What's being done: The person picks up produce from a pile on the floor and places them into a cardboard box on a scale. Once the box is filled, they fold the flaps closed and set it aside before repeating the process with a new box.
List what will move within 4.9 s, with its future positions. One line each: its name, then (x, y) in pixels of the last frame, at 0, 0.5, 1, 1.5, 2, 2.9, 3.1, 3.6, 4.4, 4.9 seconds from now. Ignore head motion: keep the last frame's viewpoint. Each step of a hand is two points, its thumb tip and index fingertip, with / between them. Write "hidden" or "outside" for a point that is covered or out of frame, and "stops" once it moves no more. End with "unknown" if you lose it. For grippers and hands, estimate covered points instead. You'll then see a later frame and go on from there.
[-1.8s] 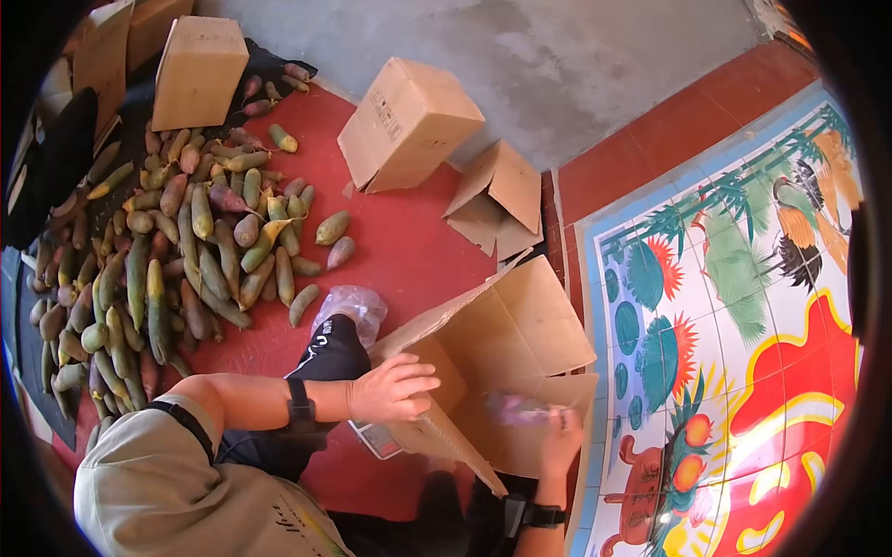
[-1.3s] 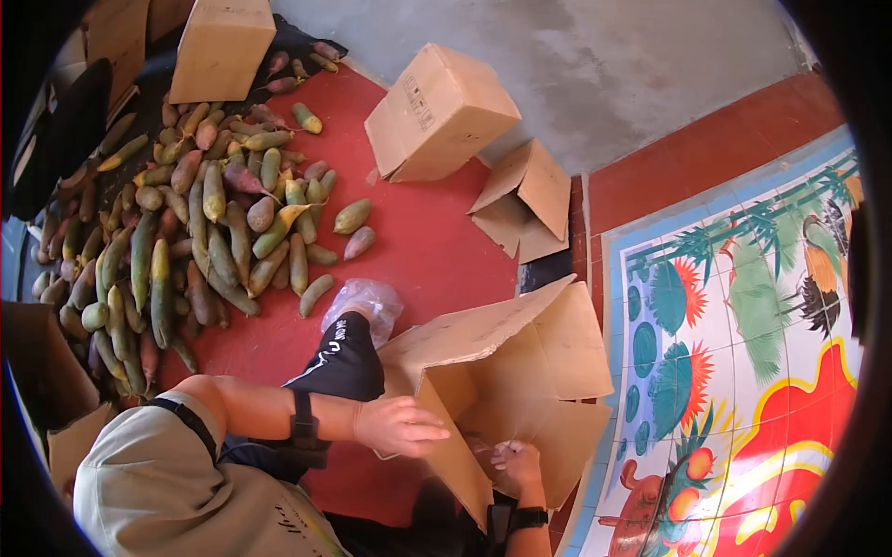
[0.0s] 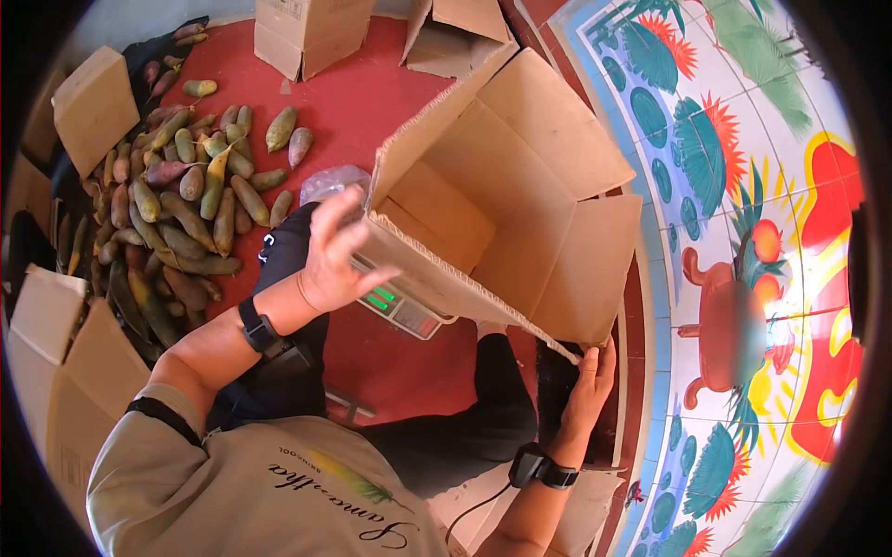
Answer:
plump gray-brown fruit: hidden (226, 292) (226, 292) (226, 292) (226, 292) (226, 292) (226, 292) (226, 292) (220, 273) (156, 213)
left hand: (397, 270)/(380, 237) (406, 242)/(379, 166) (400, 240)/(387, 176) (394, 237)/(379, 171) (394, 237)/(365, 169) (352, 218)/(322, 155) (262, 196)/(246, 162) (229, 320)/(224, 310) (259, 315)/(262, 306) (235, 258)/(243, 244)
right hand: (594, 348)/(604, 330) (577, 332)/(565, 321) (585, 321)/(567, 328) (587, 320)/(568, 324) (578, 347)/(566, 337) (527, 396)/(537, 387) (527, 397)/(537, 388) (526, 395)/(536, 386) (520, 390)/(529, 383) (528, 393)/(537, 383)

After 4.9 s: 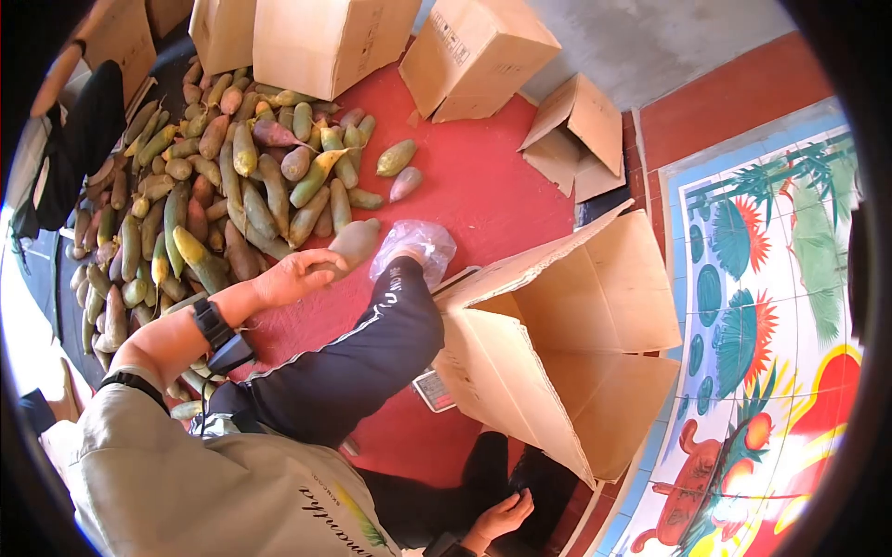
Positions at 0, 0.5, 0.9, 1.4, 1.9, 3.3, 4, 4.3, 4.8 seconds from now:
plump gray-brown fruit: (354, 244) (457, 468) (497, 504) (591, 440) (574, 423) hidden hidden hidden hidden
olive-green oblong fruit: (205, 330) (205, 330) (205, 330) (205, 330) (205, 330) (205, 330) (221, 316) (228, 310) (310, 264)
left hand: (331, 276)/(344, 267) (390, 464)/(413, 467) (435, 488)/(458, 494) (489, 379)/(523, 375) (508, 374)/(534, 369) (181, 317)/(175, 301) (199, 335)/(191, 321) (231, 324)/(221, 314) (303, 277)/(291, 258)
right hand: (519, 496)/(529, 490) (496, 514)/(551, 486) (505, 525)/(544, 480) (591, 467)/(629, 452) (592, 441)/(594, 430) (547, 502)/(563, 493) (531, 504)/(543, 497) (523, 504)/(533, 500) (511, 505)/(518, 502)

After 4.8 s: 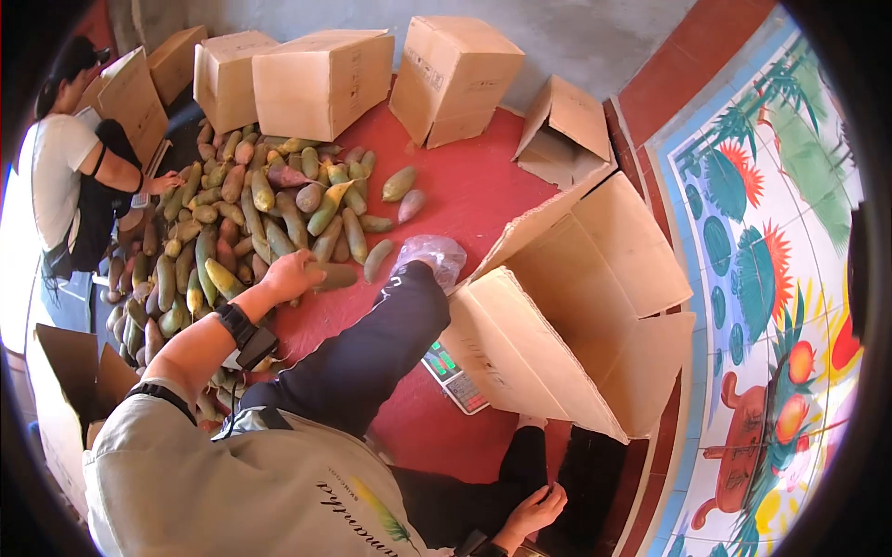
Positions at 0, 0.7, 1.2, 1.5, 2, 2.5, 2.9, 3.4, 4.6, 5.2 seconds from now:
olive-green oblong fruit: (329, 276) (563, 247) hidden hidden hidden (528, 296) hidden hidden hidden hidden
yellow-green fruit with stem: (259, 361) (259, 361) (259, 361) (259, 361) (259, 361) (303, 341) (312, 356) (300, 337) (485, 144) (545, 290)
left hand: (321, 280)/(310, 267) (554, 263)/(563, 219) (553, 267)/(552, 258) (540, 279)/(535, 269) (417, 246)/(429, 228) (317, 330)/(319, 326) (322, 348)/(330, 341) (299, 338)/(303, 331) (433, 138)/(436, 179) (565, 296)/(545, 286)

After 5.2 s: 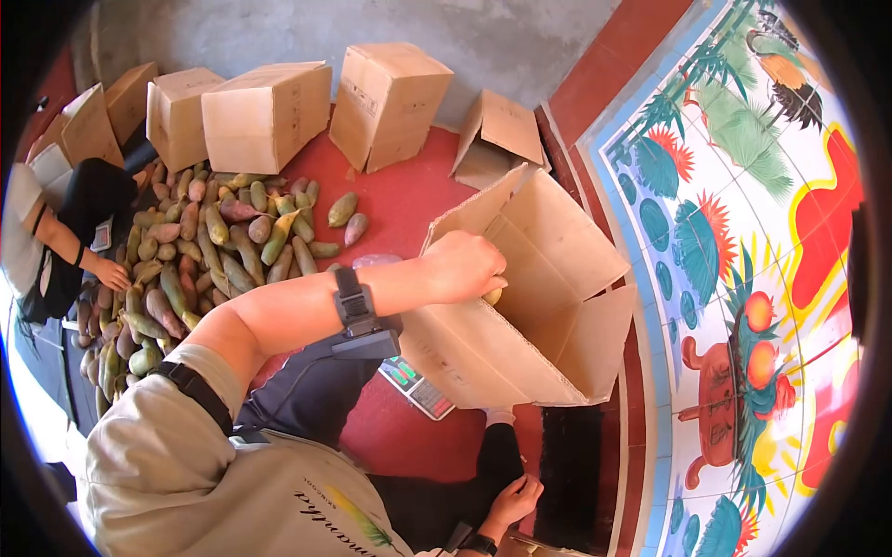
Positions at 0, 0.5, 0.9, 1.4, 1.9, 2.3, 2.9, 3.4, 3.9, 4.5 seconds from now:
long green fruit with yellow end: (217, 322) (217, 322) (217, 322) (217, 322) (217, 322) (217, 322) (217, 322) (226, 338) (248, 354) (383, 168)
left hand: (496, 284)/(477, 278) (504, 282)/(485, 275) (487, 292)/(492, 283) (408, 264)/(428, 238) (284, 296)/(286, 283) (244, 356)/(239, 351) (201, 333)/(198, 315) (200, 353)/(192, 335) (227, 353)/(218, 336) (291, 182)/(286, 157)

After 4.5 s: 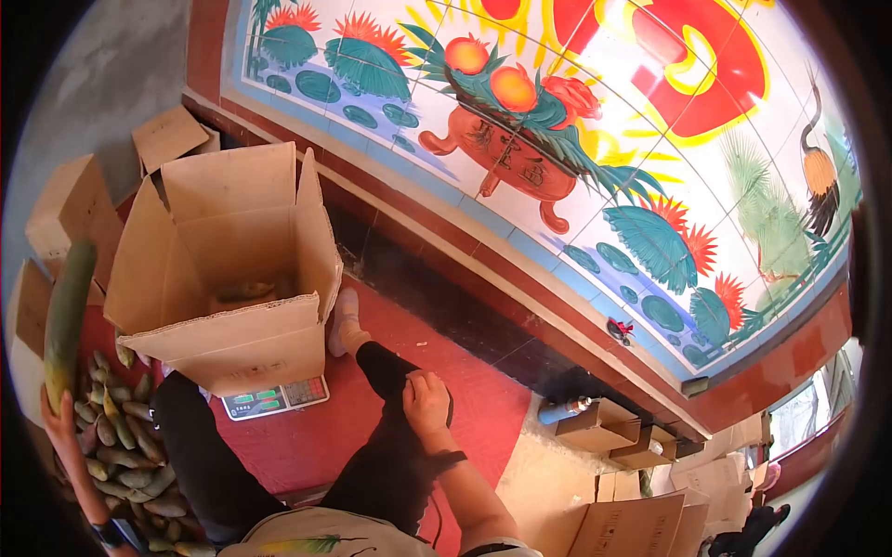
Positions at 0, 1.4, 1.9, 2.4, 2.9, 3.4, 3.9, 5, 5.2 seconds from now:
plump pink fruit: hidden hidden hidden hidden hidden hidden (187, 526) (194, 526) (175, 507)
left hand: (61, 392)/(48, 379) (188, 295)/(186, 291) (181, 328)/(161, 323) (174, 354)/(152, 345) (168, 355)/(148, 321) (139, 427)/(121, 406) (200, 528)/(187, 526) (204, 532)/(209, 537) (175, 516)/(182, 517)

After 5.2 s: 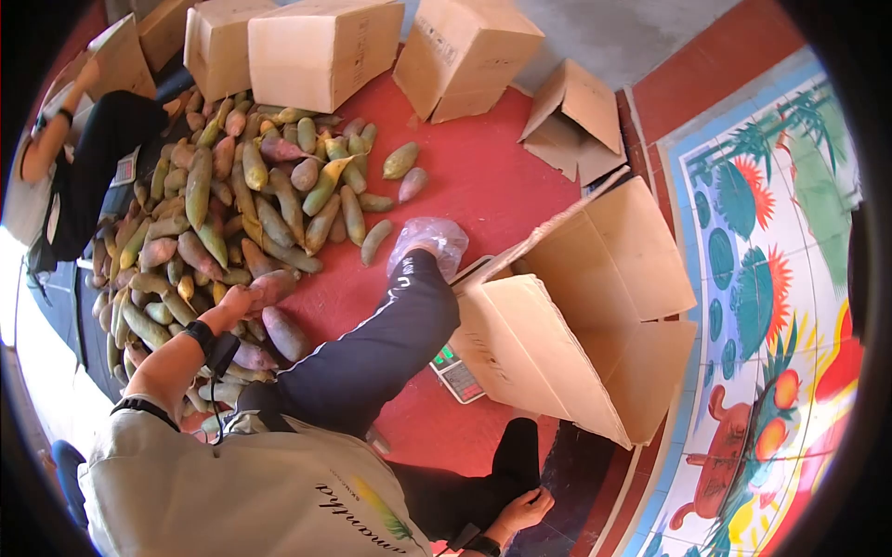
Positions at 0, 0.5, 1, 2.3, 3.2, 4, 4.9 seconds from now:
plump pink fruit: (272, 288) (488, 176) (582, 314) hidden hidden hidden hidden
reddish-purple fruit: (252, 356) (252, 356) (252, 356) (252, 356) (252, 356) (259, 341) (306, 298)
left hand: (262, 292)/(263, 296) (441, 191)/(441, 169) (582, 308)/(595, 272) (418, 257)/(436, 239) (263, 364)/(251, 340) (270, 348)/(268, 330) (305, 299)/(306, 277)

